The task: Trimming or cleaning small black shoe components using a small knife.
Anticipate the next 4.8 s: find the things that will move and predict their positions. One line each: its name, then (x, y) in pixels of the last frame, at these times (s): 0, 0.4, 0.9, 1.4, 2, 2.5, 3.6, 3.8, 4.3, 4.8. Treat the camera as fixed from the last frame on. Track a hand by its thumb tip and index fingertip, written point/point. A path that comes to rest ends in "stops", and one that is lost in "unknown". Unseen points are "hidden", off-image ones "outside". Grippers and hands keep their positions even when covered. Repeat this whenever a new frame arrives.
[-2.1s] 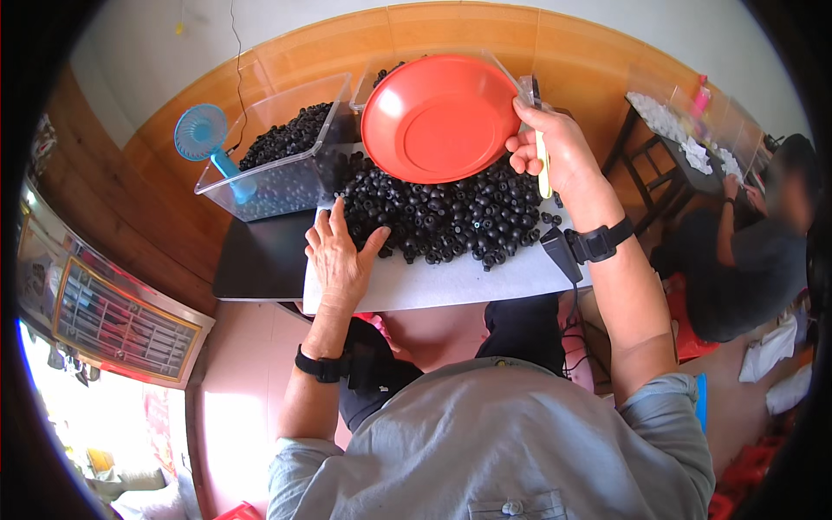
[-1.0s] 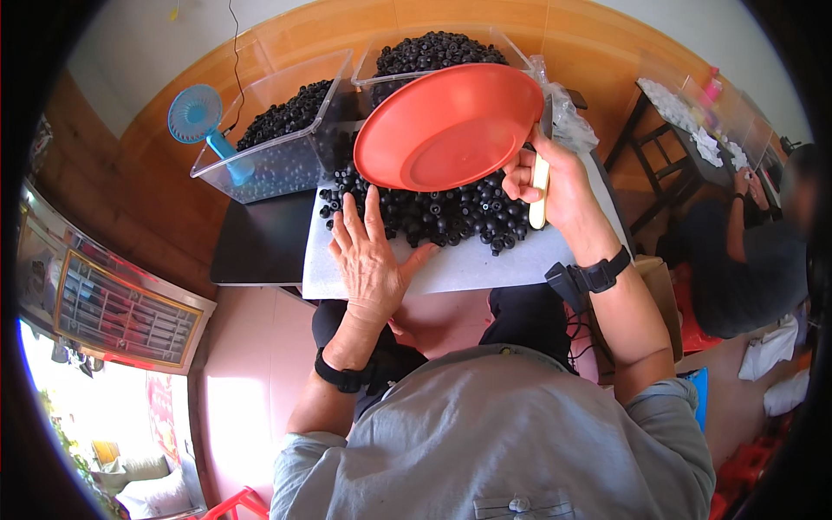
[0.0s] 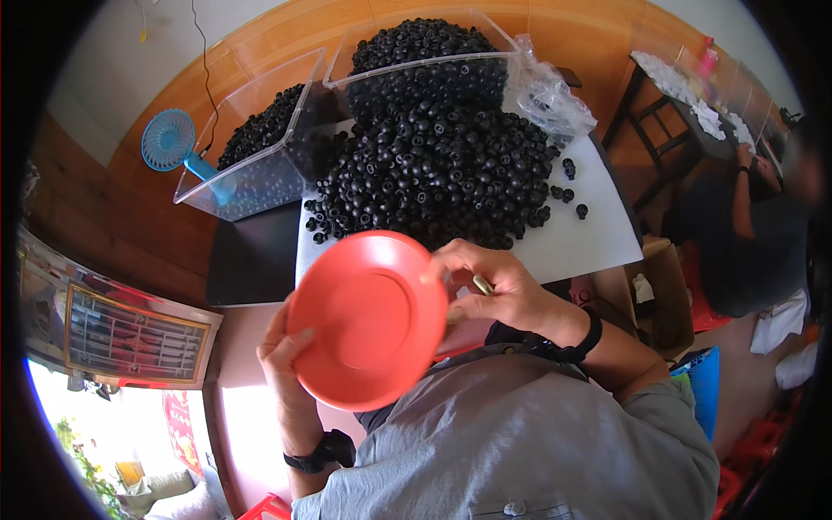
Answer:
red plastic bowl: (368, 320) (276, 279) (280, 263) (265, 264) stops
small knife with pale yellow handle: (476, 281) (504, 326) (528, 341) (534, 308) (556, 209) (565, 215) (481, 256) (481, 255) (511, 243) (520, 220)
small black shoe component: hidden hidden hidden hidden hidden hidden (436, 253) (433, 254) (333, 236) (288, 240)
left hand: (305, 331)/(304, 291) (238, 307)/(232, 290) (242, 302)/(229, 296) (234, 296)/(214, 289) (329, 242)/(324, 228) (402, 170)/(410, 149) (436, 261)/(446, 230) (436, 262)/(446, 232) (331, 248)/(335, 221) (388, 167)/(395, 148)
right hand: (444, 319)/(429, 277) (497, 320)/(500, 342) (526, 337)/(525, 351) (538, 298)/(519, 313) (566, 206)/(538, 203) (574, 217)/(549, 210) (491, 253)/(496, 262) (491, 253)/(495, 260) (518, 244)/(508, 250) (528, 225)/(527, 215)

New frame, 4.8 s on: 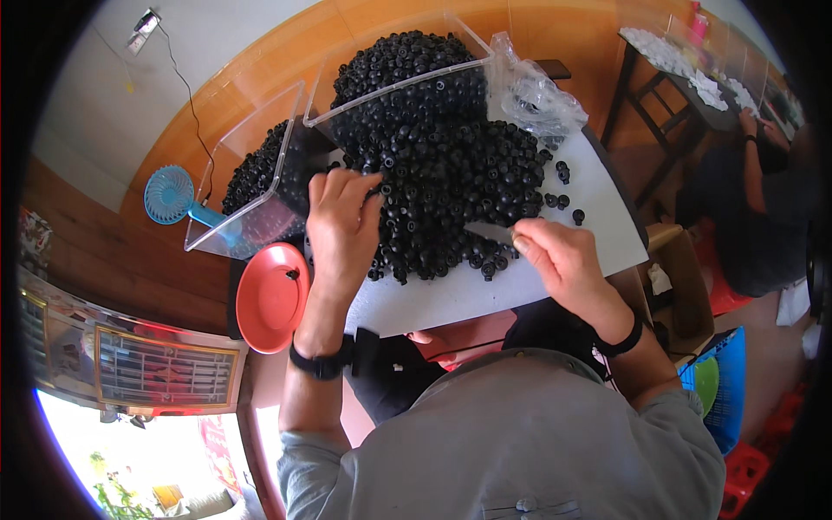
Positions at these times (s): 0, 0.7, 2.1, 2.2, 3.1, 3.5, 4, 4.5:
small knife with pale yellow handle: (511, 237) (513, 252) (491, 267) (493, 264) (512, 262) (508, 254) (493, 281) hidden
small black shoe component: hidden (411, 227) (435, 287) (420, 287) (291, 273) stops
small black shoe component: hidden hidden hidden hidden hidden (413, 265) (404, 298) (407, 301)
left hand: (375, 199)/(378, 180) (406, 229)/(419, 214) (425, 291)/(433, 267) (411, 291)/(417, 266) (379, 174)/(379, 161) (408, 265)/(415, 236) (426, 290)/(429, 264) (446, 293)/(445, 268)
right hand: (521, 241)/(518, 230) (504, 264)/(519, 246) (491, 273)/(501, 267) (494, 272)/(504, 265) (514, 274)/(515, 263) (518, 264)/(515, 259) (497, 282)/(501, 275) unknown

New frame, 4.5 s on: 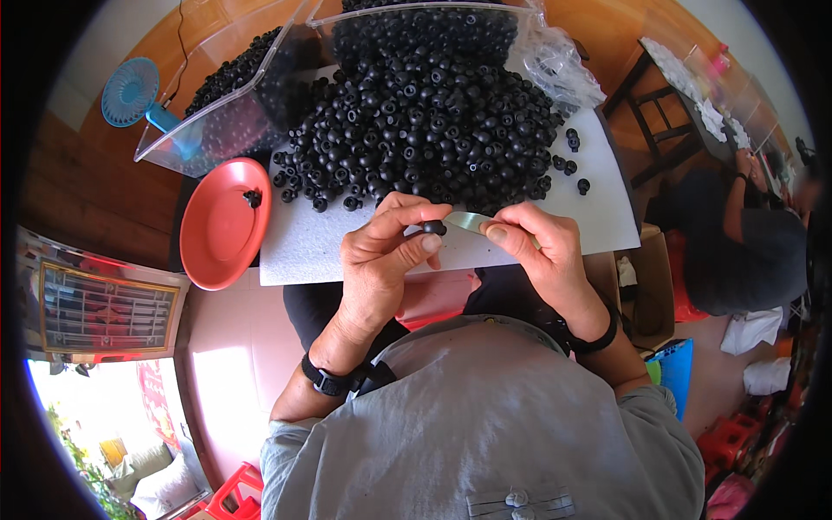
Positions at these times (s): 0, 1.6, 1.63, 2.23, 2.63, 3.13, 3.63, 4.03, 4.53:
small knife with pale yellow handle: hidden (476, 232) (476, 232) (503, 220) (498, 217) (496, 220) (493, 228) (489, 238) (484, 235)
small black shoe component: (433, 227) (432, 231) (432, 232) (244, 202) (227, 205) stops
small black shoe component: hidden hidden hidden hidden hidden hidden (415, 239) (413, 241) (437, 238)
left hand: (439, 237)/(444, 207) (429, 237)/(448, 212) (429, 236)/(448, 213) (242, 212)/(241, 187) (382, 206)/(403, 186) (402, 203)/(420, 185) (405, 239)/(416, 220) (410, 248)/(415, 227) (433, 242)/(449, 211)

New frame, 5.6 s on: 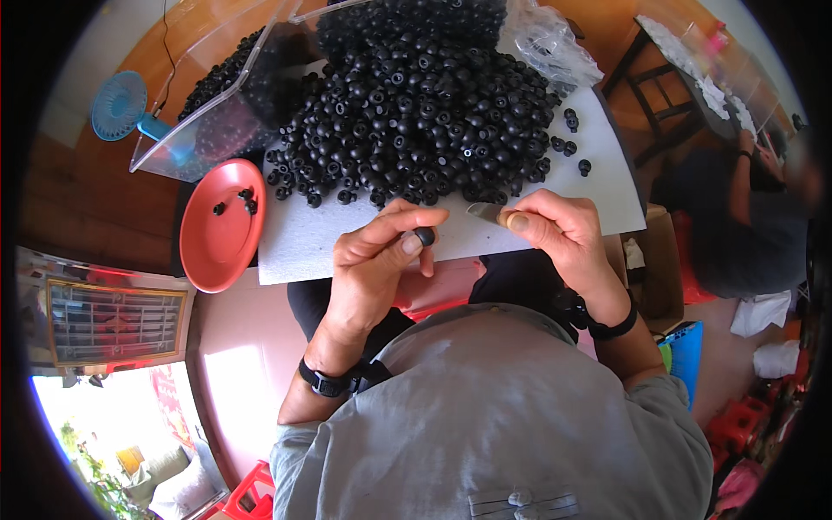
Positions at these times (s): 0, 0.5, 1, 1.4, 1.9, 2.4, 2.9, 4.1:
small knife with pale yellow handle: (503, 216) (514, 213) (512, 218) (511, 221) (500, 220) (491, 216) (476, 221) (509, 204)
small black shoe component: (424, 235) (319, 220) (241, 210) stops
small black shoe component: hidden hidden hidden hidden (438, 227) (437, 231) (429, 225) (282, 212)
left hand: (418, 240)/(438, 217) (285, 211)/(285, 189) (377, 191)/(379, 176) (413, 234)/(426, 218) (421, 235)/(434, 207) (429, 236)/(444, 215) (426, 229)/(443, 201) (282, 229)/(285, 198)
right hand: (509, 217)/(512, 222) (523, 214)/(521, 222) (521, 223)/(519, 223) (518, 222)/(516, 222) (508, 221)/(513, 221) (496, 217)/(507, 224) (483, 222)/(497, 225) (516, 206)/(517, 221)

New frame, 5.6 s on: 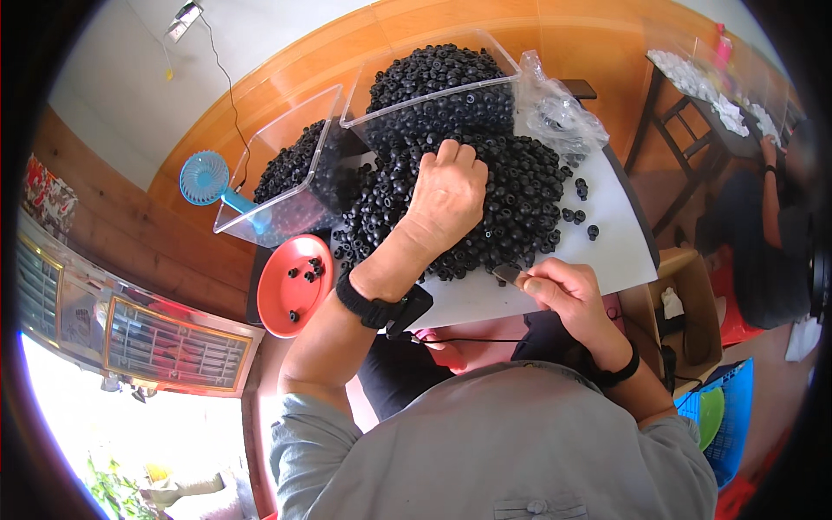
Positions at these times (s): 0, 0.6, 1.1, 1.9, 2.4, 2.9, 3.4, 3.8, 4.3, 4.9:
small knife with pale yellow handle: (521, 279) (519, 273) (513, 276) (495, 290) (492, 289) (489, 302) (517, 282) (524, 274) (524, 281) (522, 285)
small black shoe component: hidden hidden (463, 288) (457, 296) (460, 296) (456, 300) (407, 291) (353, 301) (303, 310) (303, 310)
small black shoe component: hidden hidden hidden hidden hidden hidden hidden hidden (478, 271) (467, 288)
left hand: (471, 187)/(472, 183) (469, 284)/(476, 269) (457, 291)/(463, 276) (453, 299)/(467, 279) (459, 303)/(471, 280) (460, 307)/(472, 288) (404, 300)/(412, 272) (335, 279)/(334, 263) (464, 278)/(470, 262) (453, 301)/(458, 282)
right hand: (528, 283)/(525, 286) (527, 276)/(524, 281) (518, 279)/(520, 273) (498, 287)/(517, 291) (494, 290)/(522, 296) (495, 298)/(522, 300) (519, 283)/(530, 290) (533, 274)/(534, 284) (534, 282)/(535, 289) (530, 286)/(532, 287)

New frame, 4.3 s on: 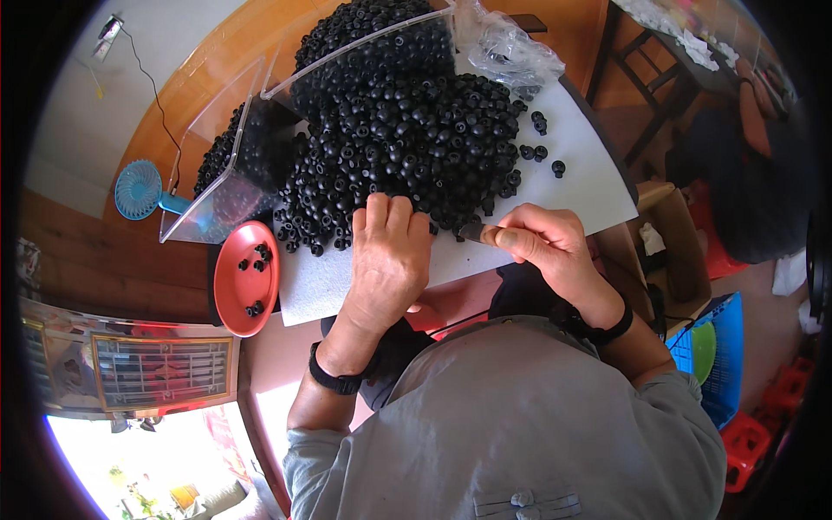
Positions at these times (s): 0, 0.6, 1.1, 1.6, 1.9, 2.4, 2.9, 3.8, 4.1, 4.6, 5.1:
small knife with pale yellow handle: (485, 234) (484, 239) (484, 241) (479, 229) (469, 240) (462, 242) (462, 247) (480, 261) (491, 251) stops
small black shoe component: (433, 229) (422, 250) (423, 238) (430, 252) (426, 254) (423, 255) (423, 260) (299, 276) (265, 280) stops
small black shoe component: hidden hidden hidden hidden hidden hidden hidden hidden (405, 231) (420, 233) (418, 242)
left hand: (418, 239)/(421, 220) (409, 267)/(411, 245) (413, 248)/(416, 231) (430, 261)/(434, 241) (421, 257)/(432, 238) (422, 260)/(432, 233) (421, 260)/(432, 242) (287, 259)/(280, 241) (396, 250)/(395, 237) (415, 244)/(417, 228) (412, 248)/(410, 242)
right hand: (497, 233)/(500, 241) (493, 239)/(495, 240) (494, 241)/(498, 243) (483, 232)/(493, 237) (472, 239)/(489, 243) (467, 243)/(493, 246) (466, 247)/(490, 248) (486, 263)/(493, 256) (496, 251)/(501, 249) stops

